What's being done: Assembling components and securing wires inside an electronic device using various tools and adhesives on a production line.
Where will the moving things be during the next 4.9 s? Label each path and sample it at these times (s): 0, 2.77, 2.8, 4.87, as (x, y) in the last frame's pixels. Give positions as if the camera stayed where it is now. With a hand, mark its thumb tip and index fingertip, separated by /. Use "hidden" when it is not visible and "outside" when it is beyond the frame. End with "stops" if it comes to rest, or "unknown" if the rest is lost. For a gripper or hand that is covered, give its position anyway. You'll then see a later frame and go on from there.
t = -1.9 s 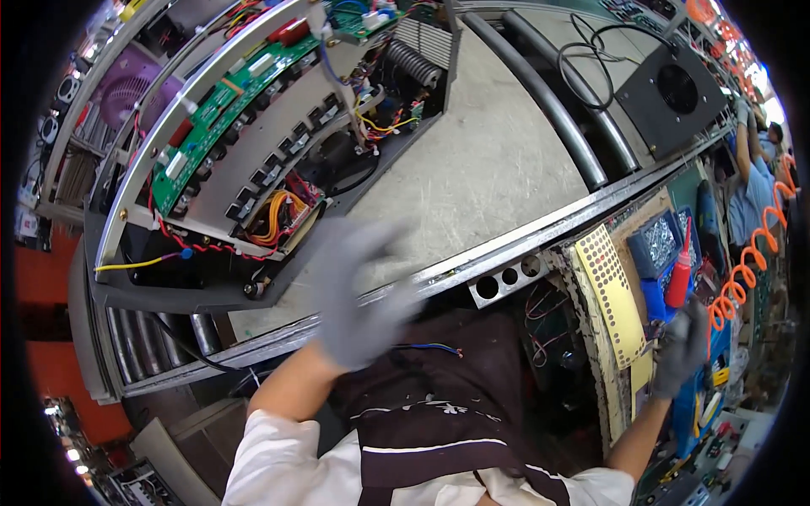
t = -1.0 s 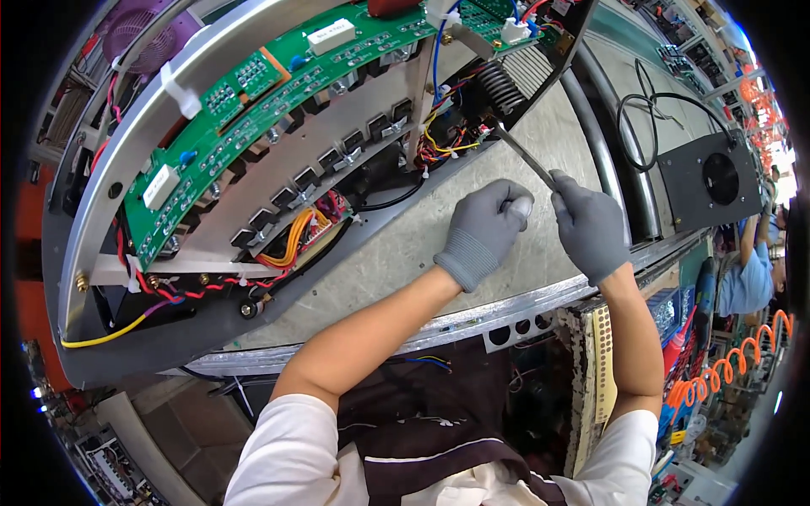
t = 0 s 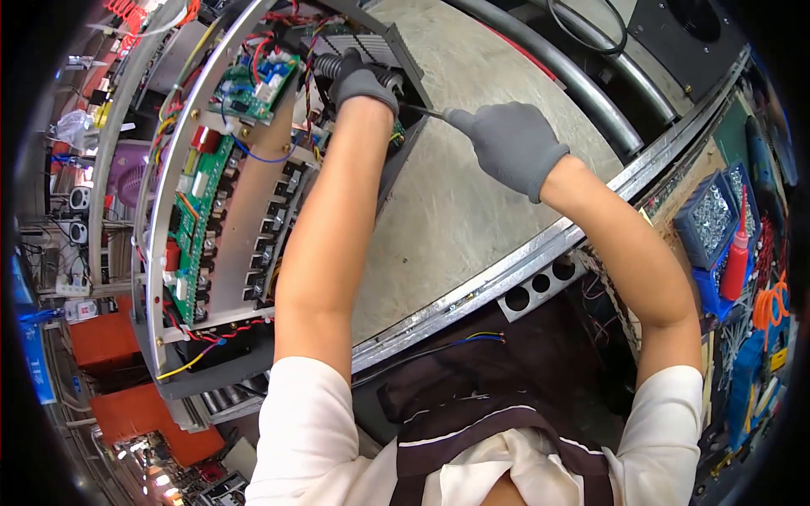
open electronic device chassis: (259, 202) (282, 216) (282, 212) hidden
red glue bottle: (735, 259) (735, 259) (735, 259) (510, 231)
left hand: (351, 50)/(365, 64) (144, 397)/(131, 386) (145, 387)/(131, 376) unknown
right hand: (485, 134)/(457, 115) (715, 353)/(722, 342) (719, 342)/(730, 329) (487, 232)/(477, 231)

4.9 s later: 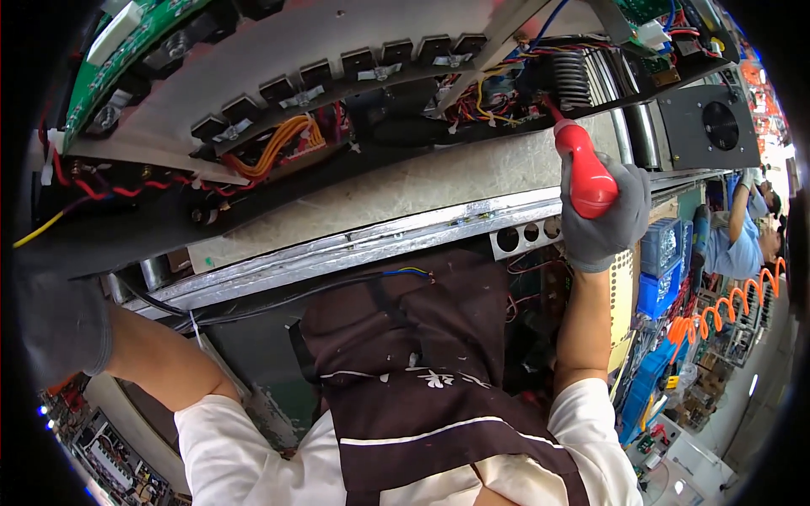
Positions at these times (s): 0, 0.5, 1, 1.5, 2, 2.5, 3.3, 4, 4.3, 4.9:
open electronic device chassis: hidden (326, 80) (274, 6) outside outside (293, 7) (291, 68) (303, 59) (313, 53) (320, 37)
red glue bottle: (583, 171) (593, 181) (565, 183) (547, 167) (555, 170) (559, 172) (535, 195) (512, 193) (498, 185) (591, 225)
right hand: (569, 161)/(603, 155) (570, 170)/(609, 178) (573, 184)/(578, 191) (556, 168)/(578, 175) (561, 170)/(576, 181) (563, 172)/(571, 181) (521, 196)/(562, 195) (509, 200)/(539, 193) (502, 197)/(518, 188) (572, 228)/(616, 234)

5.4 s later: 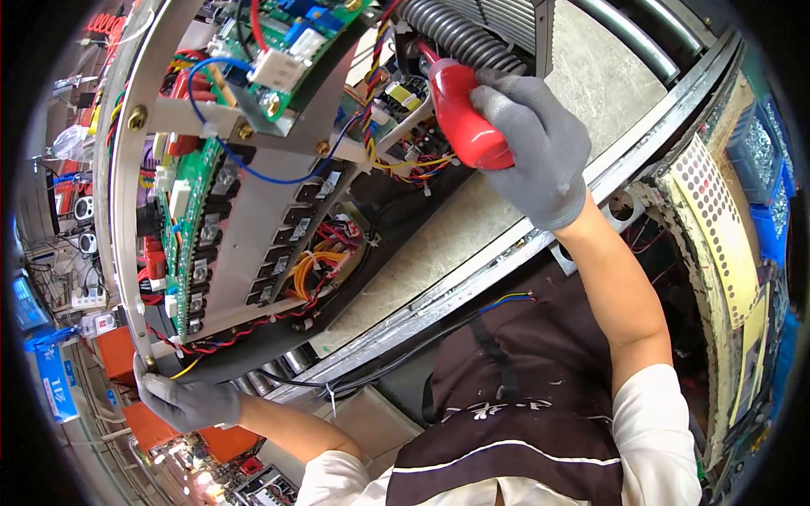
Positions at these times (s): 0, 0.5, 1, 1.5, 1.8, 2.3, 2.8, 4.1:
open electronic device chassis: (304, 171) (298, 172) (289, 160) (272, 150) (257, 123) (263, 118) (263, 114) (267, 112)
red glue bottle: (466, 114) (582, 133) (562, 100) outside outside outside outside (318, 3)
left hand: (144, 382)/(137, 359) (144, 389)/(127, 366) (144, 334)/(156, 349) (97, 233)/(110, 261) (105, 176)/(114, 184) (113, 168)/(119, 182) (110, 166)/(118, 180) (109, 167)/(113, 173)
right hand: (477, 122)/(477, 90) (593, 142)/(620, 113) (611, 72)/(565, 50) outside outside outside outside (312, 23)/outside

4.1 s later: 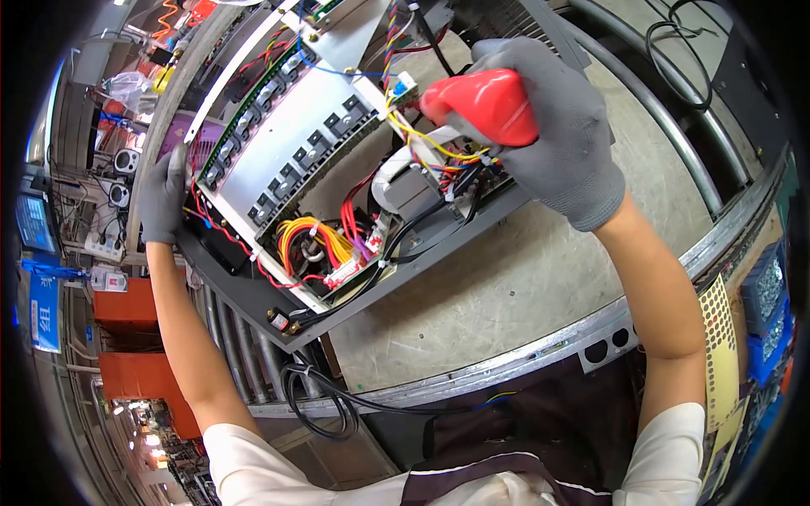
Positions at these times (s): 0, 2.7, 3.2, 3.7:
open electronic device chassis: (354, 152) hidden hidden (366, 174)
red glue bottle: (478, 104) (491, 50) (484, 62) (595, 52)
right hand: (463, 118)/(489, 74) (474, 56)/(501, 25) (465, 72)/(500, 35) (606, 39)/(621, 27)

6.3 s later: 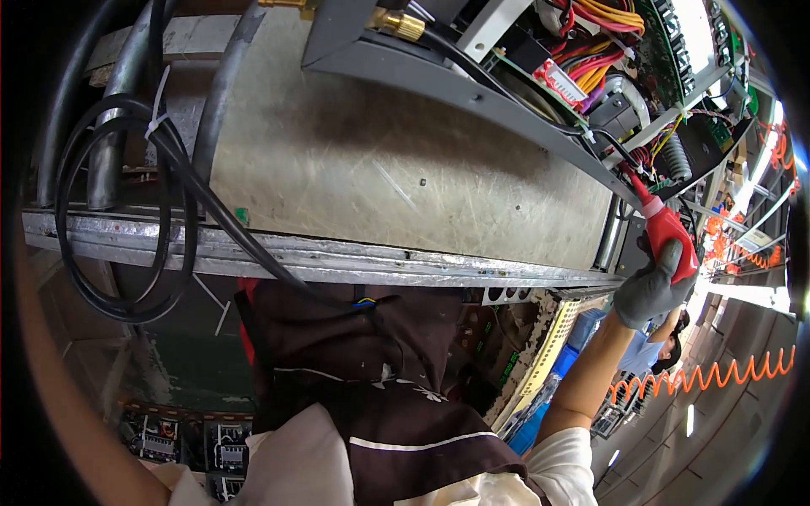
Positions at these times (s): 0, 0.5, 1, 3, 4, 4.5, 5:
open electronic device chassis: hidden hidden outside (582, 124) (578, 130) (581, 132) (590, 155)
red glue bottle: (668, 237) (662, 232) (665, 224) (604, 265) (608, 241) (607, 232) (598, 276)
right hand: (682, 243)/(684, 238) (670, 234)/(676, 236) (667, 225)/(676, 225) (597, 262)/(619, 264) (606, 236)/(622, 241) (612, 230)/(620, 231) (611, 286)/(603, 272)

